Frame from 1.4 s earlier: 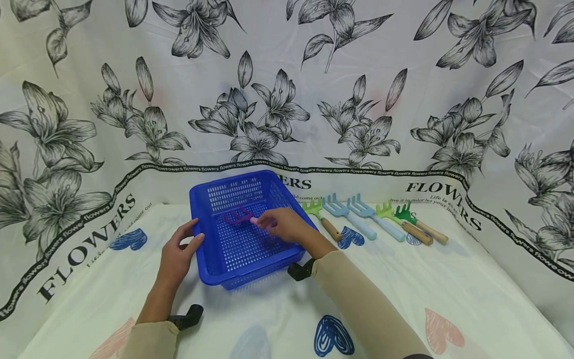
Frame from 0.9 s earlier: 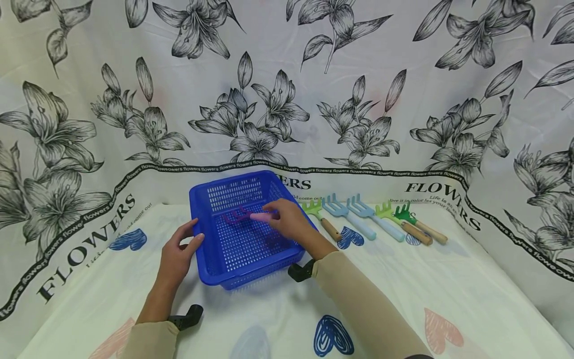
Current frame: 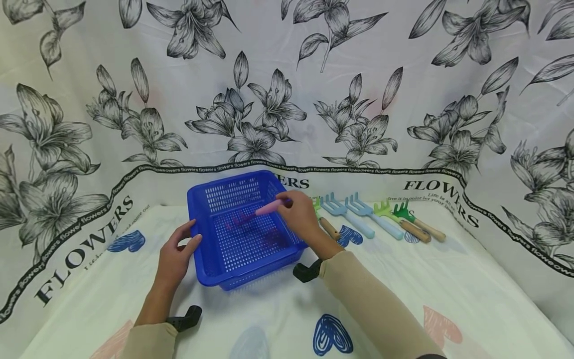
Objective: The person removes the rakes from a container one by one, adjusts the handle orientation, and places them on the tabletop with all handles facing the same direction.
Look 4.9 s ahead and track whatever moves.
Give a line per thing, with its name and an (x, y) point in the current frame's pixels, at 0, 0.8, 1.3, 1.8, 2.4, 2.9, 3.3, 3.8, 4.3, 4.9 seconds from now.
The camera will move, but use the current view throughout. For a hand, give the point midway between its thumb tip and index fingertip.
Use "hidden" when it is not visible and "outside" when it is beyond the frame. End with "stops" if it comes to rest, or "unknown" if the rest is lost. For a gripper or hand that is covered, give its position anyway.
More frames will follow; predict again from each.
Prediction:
purple toy rake with pink handle: (257, 212) (286, 197) (311, 196) (331, 201) (348, 213) (356, 222) (362, 227) (364, 234) (375, 235) (381, 244)
right hand: (271, 201) (310, 193) (337, 198) (356, 206) (372, 219) (379, 228) (389, 235) (390, 242) (403, 248) (410, 256)

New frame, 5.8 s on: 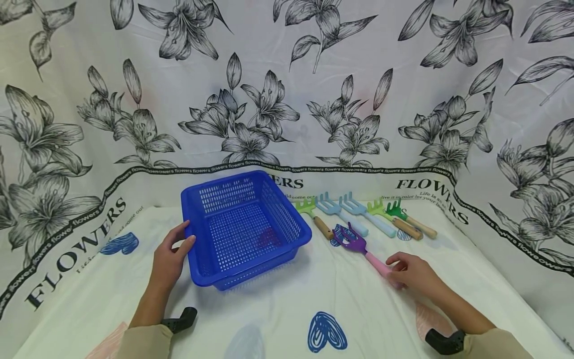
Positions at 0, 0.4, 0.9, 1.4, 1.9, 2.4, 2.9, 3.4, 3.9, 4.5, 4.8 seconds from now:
right hand: (383, 272) (377, 269) (383, 274) (385, 276) (383, 278) (373, 246) (357, 228) (356, 231) (368, 225) (386, 232) (386, 231)

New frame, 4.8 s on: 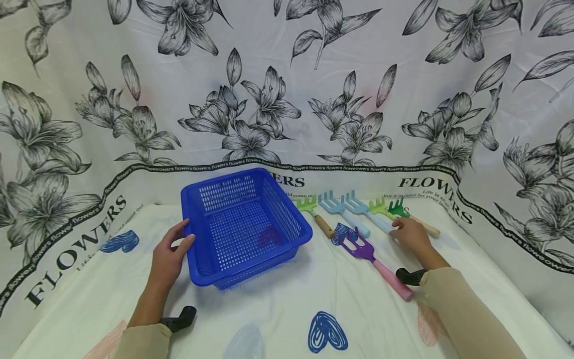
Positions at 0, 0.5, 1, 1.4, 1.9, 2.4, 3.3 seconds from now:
right hand: (388, 231) (411, 230) (419, 235) (431, 232) stops

